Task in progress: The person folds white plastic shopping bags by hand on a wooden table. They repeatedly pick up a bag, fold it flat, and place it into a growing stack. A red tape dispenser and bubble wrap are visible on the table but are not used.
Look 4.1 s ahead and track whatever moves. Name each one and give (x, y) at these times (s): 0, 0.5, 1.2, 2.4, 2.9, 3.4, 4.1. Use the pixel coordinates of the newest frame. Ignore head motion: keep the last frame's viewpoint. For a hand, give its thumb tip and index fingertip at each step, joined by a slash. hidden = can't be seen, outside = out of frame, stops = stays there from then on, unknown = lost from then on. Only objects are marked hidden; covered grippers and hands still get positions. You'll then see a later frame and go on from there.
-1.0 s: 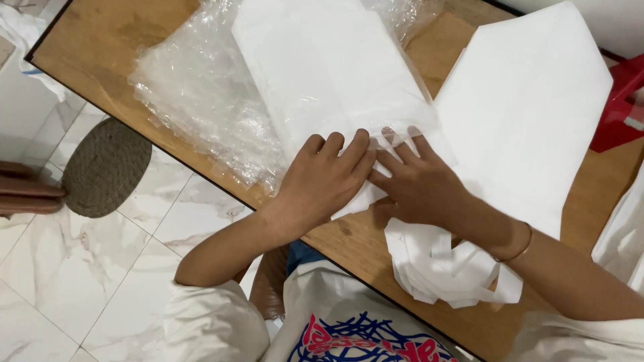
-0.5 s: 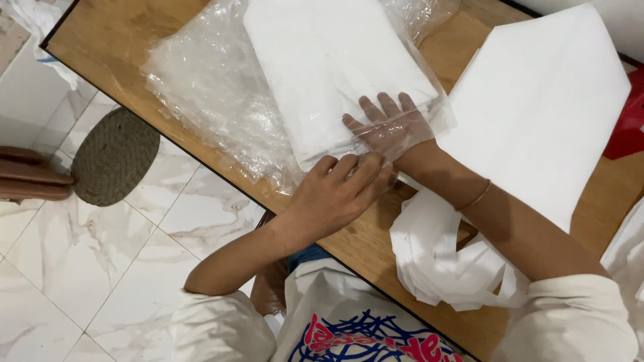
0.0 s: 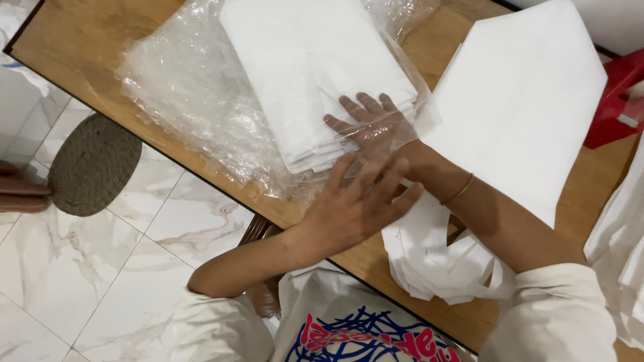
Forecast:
folded white shopping bag: (317, 68) (328, 58) stops
white shopping bag with handles: (513, 121) (513, 121) (513, 121) (549, 119) (591, 99) (586, 92) (581, 103)
left hand: (402, 200)/(419, 185) (519, 202)/(531, 149) (483, 174)/(485, 138) (473, 145)/(500, 142) (541, 113)/(587, 115) (544, 115)/(564, 120) (584, 157)/outside
right hand: (348, 159)/(326, 122) (552, 181)/(564, 159) (564, 202)/(581, 192) (618, 237)/(641, 215) outside outside outside

